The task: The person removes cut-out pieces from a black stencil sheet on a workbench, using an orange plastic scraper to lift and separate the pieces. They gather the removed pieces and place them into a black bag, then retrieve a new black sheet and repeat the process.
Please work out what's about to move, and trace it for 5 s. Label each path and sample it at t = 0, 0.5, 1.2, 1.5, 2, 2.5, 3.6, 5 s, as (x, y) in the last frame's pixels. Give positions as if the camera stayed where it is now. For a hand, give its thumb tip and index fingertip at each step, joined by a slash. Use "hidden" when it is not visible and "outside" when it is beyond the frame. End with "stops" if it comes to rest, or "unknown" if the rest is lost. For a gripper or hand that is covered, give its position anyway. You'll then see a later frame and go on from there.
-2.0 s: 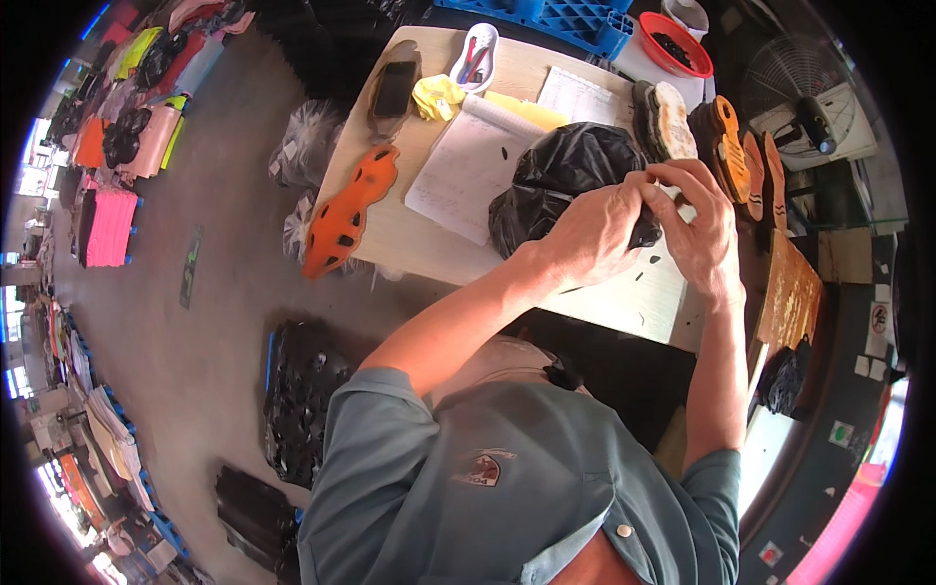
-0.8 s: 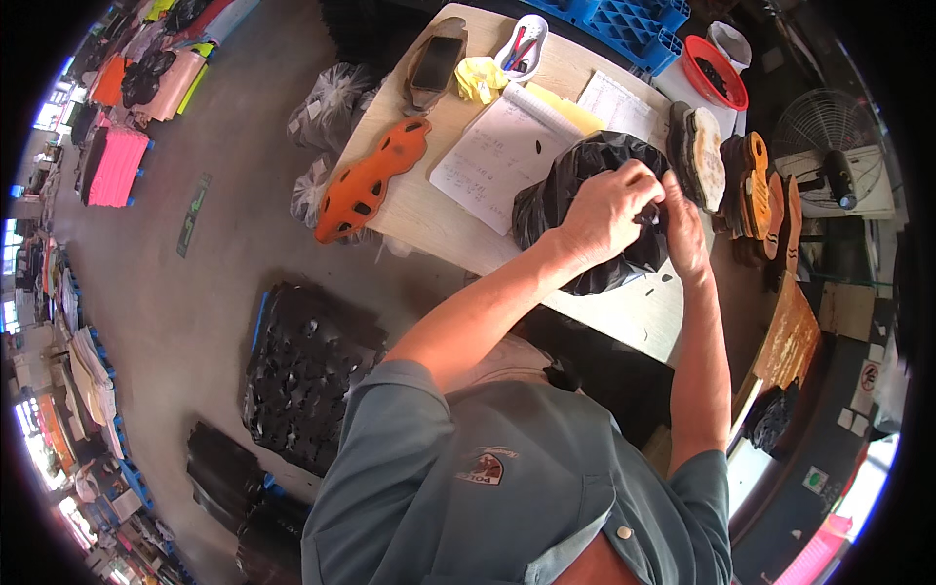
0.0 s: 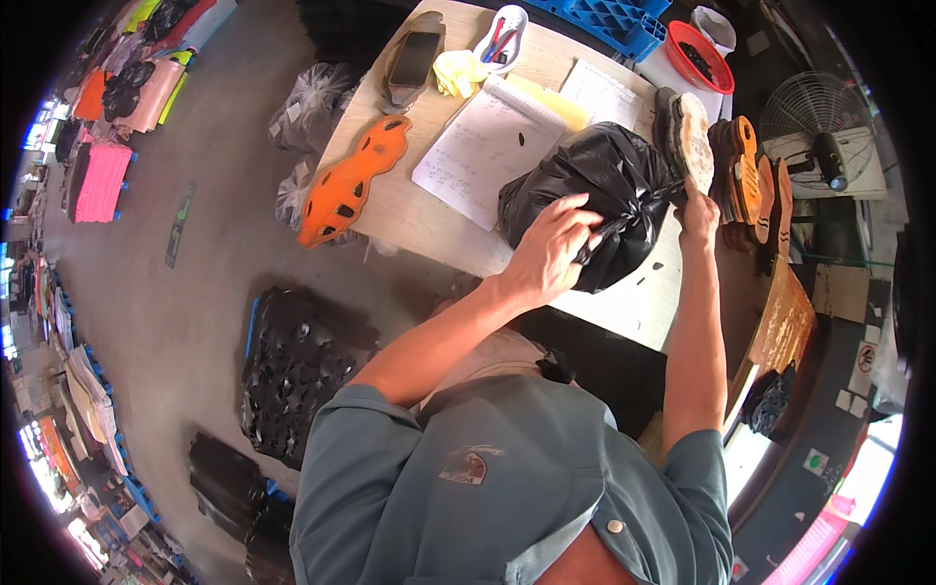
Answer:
black plastic bag: (588, 202) (581, 191) (556, 162) (492, 142) (467, 149) (467, 149) hidden hidden
left hand: (592, 243)/(590, 238) (675, 155)/(672, 184) (599, 33)/(603, 78) (443, 40)/(451, 63) (517, 137)/(523, 127) (620, 266)/(627, 233) (753, 401)/(764, 397) (643, 540)/(653, 548)
right hand: (690, 176)/(680, 190) (663, 263)/(675, 246) (541, 206)/(554, 186) (497, 221)/(517, 209) (544, 376)/(542, 373) (542, 462)/(542, 457) (628, 568)/(634, 569) outside

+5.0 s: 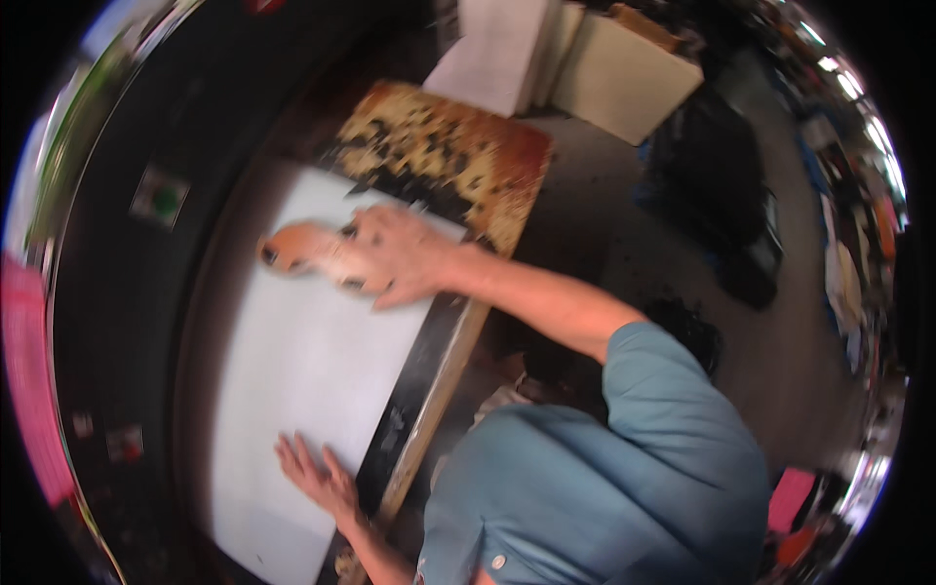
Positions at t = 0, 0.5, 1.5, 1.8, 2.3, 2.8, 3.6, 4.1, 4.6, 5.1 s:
glossy black sheet: hidden (715, 159) (715, 159) (715, 159) (715, 159) (715, 159) (707, 153) (695, 223) (760, 224) (786, 183)
left hand: (322, 451)/(295, 436) (384, 386)/(370, 361) (660, 199)/(657, 201) (698, 138)/(696, 137) (698, 90)/(696, 83) (694, 90)/(692, 86) (693, 91)/(691, 87) (690, 87)/(689, 85) (666, 119)/(659, 121) (744, 193)/(743, 180)
right hand: (380, 303)/(350, 238) (552, 335)/(554, 322) (713, 268)/(712, 266) (706, 300)/(703, 305) (740, 199)/(740, 198) (719, 121)/(728, 118) (725, 117)/(730, 123) (734, 178)/(731, 191) (800, 210)/(796, 212) (822, 138)/(823, 134)

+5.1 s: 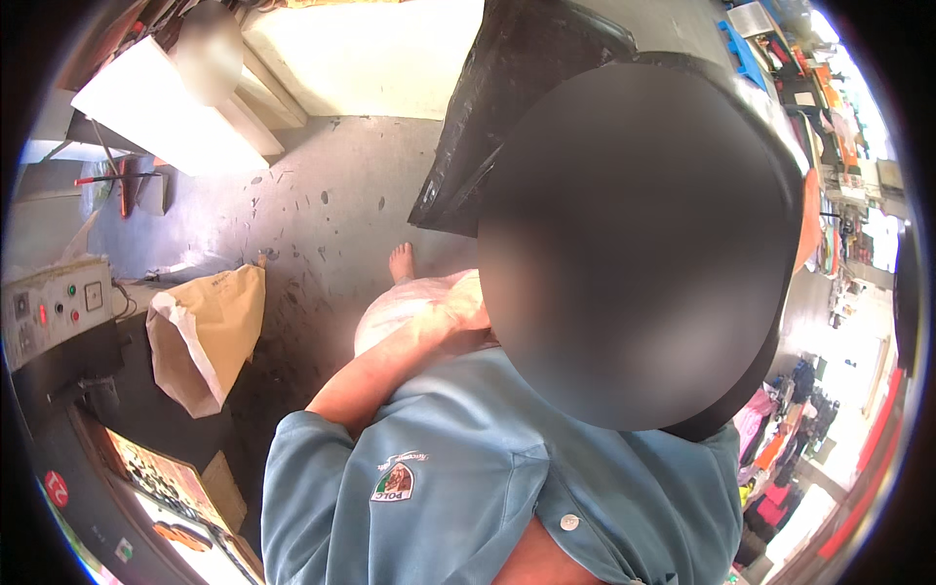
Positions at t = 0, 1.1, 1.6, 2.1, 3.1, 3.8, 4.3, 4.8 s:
glossy black sheet: (658, 249) (161, 457) (157, 579) (224, 558) (211, 554) (219, 545) (220, 533) (211, 554)
left hand: (526, 318)/(539, 271) (257, 511)/(257, 496) (254, 563)/(256, 558) outside outside (196, 575)/(198, 577) (197, 553)/(187, 554) (214, 553)/(198, 552)

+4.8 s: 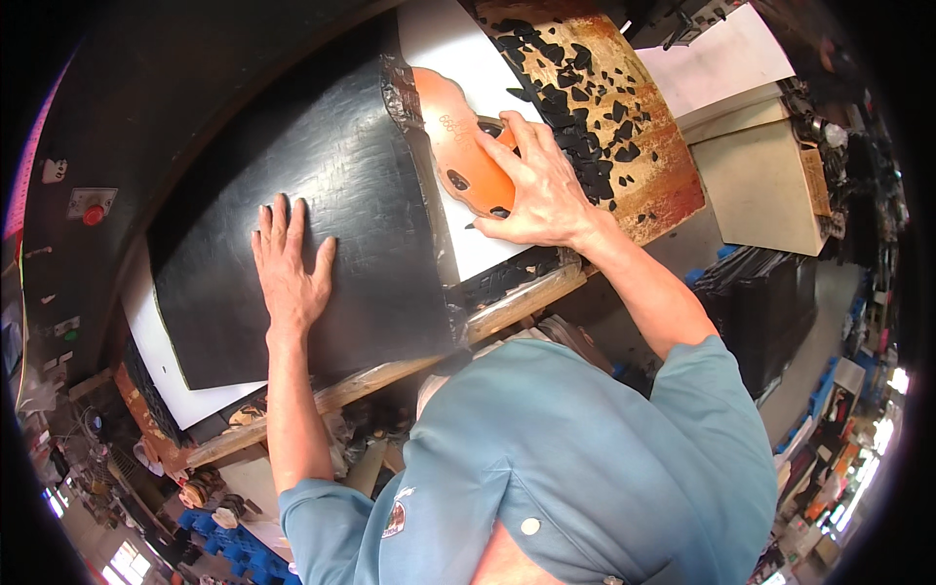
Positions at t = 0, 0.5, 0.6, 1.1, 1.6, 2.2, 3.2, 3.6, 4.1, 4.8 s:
orange sole-shaped cutting die: (461, 143) (658, 86) (612, 91) (506, 132) (495, 152) (490, 149) (678, 144) (599, 150) (474, 109) (457, 112)
glossy black sheet: (307, 234) (301, 221) (304, 217) (309, 219) (318, 223) hidden (307, 195) (305, 208) (336, 203) (355, 204)
left hand: (325, 241)/(297, 201) (311, 200)/(279, 172) stops
right hand: (487, 219)/(482, 133) (775, 190)/(637, 71) (737, 150)/(561, 79) (505, 193)/(530, 127) (562, 153)/(557, 143) (523, 188)/(552, 118) (696, 234)/(679, 158) (620, 233)/(611, 160) (494, 208)/(507, 122) (465, 189)/(478, 111)

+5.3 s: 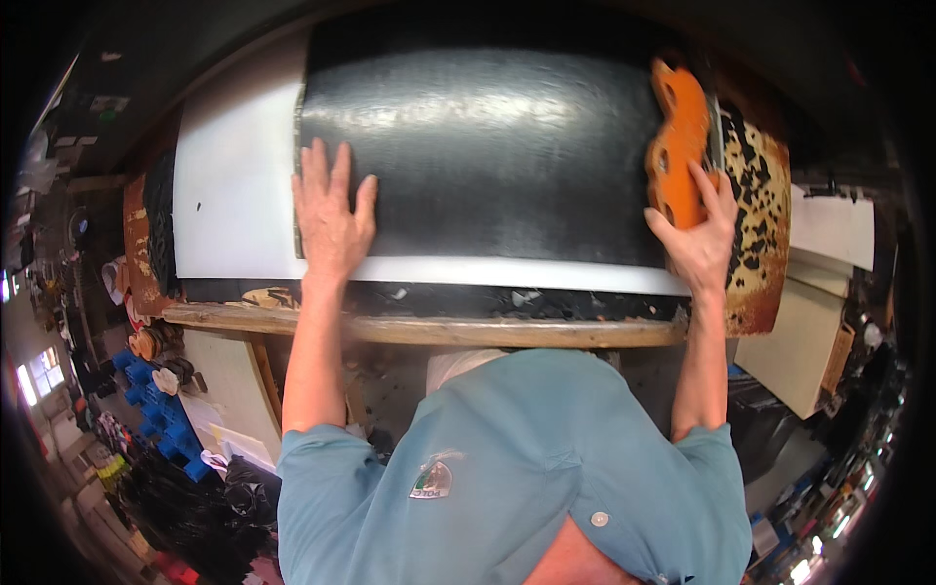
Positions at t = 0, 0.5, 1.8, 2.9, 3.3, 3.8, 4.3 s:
orange sole-shaped cutting die: (679, 146) (393, 119) (347, 152) hidden hidden (341, 196) (350, 263)
glossy black sheet: (490, 154) (412, 332) stops
sliding press table with white cutting board: (431, 168) (431, 168) (431, 168) (453, 131) (433, 133) (394, 203) (376, 279)
left hand: (366, 182)/(345, 146) (318, 207)/(303, 163) (333, 242)/(322, 215) (370, 205)/(355, 228) (369, 202)/(352, 225) (396, 304)/(382, 318) (337, 333)/(328, 309)
right hand: (653, 216)/(692, 164) (397, 225)/(413, 140) (367, 252)/(371, 159) (566, 200)/(575, 212) (563, 208)/(568, 206) (517, 277)/(524, 258) (341, 324)/(359, 263)

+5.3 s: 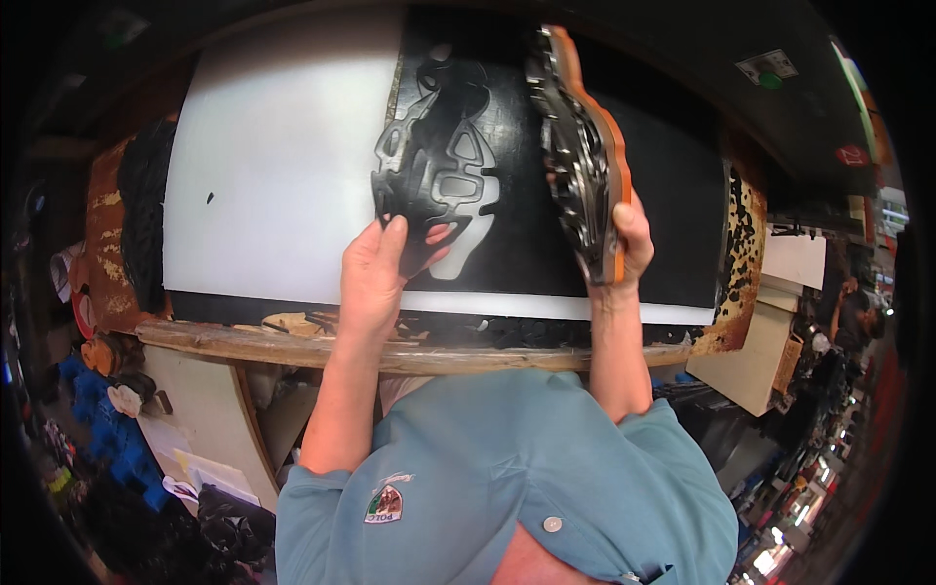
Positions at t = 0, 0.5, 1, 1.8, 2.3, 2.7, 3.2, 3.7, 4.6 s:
orange sole-shaped cutting die: (585, 154) (597, 198) (597, 198) (597, 198) (597, 198) (597, 198) (597, 198) (597, 198) (559, 135)
black lattice cut-out piece: (417, 154) (430, 168) (428, 163) (347, 185) (183, 223) hidden (146, 222) hidden hidden
narrow solid black cut-out piece: hidden hidden (456, 136) (599, 116) (573, 109) (575, 110) (578, 114) (461, 144) (454, 113)
left hand: (400, 213)/(429, 211) (414, 227)/(436, 228) (438, 222)/(449, 249) (268, 251)/(288, 261) (126, 268)/(143, 274) unknown
right hand: (622, 204)/(575, 144) (516, 270)/(549, 197) (456, 231)/(440, 198) (677, 121)/(666, 122) (655, 103)/(642, 113) (657, 107)/(641, 115) (656, 104)/(641, 115) (505, 263)/(534, 196) (525, 212)/(558, 151)

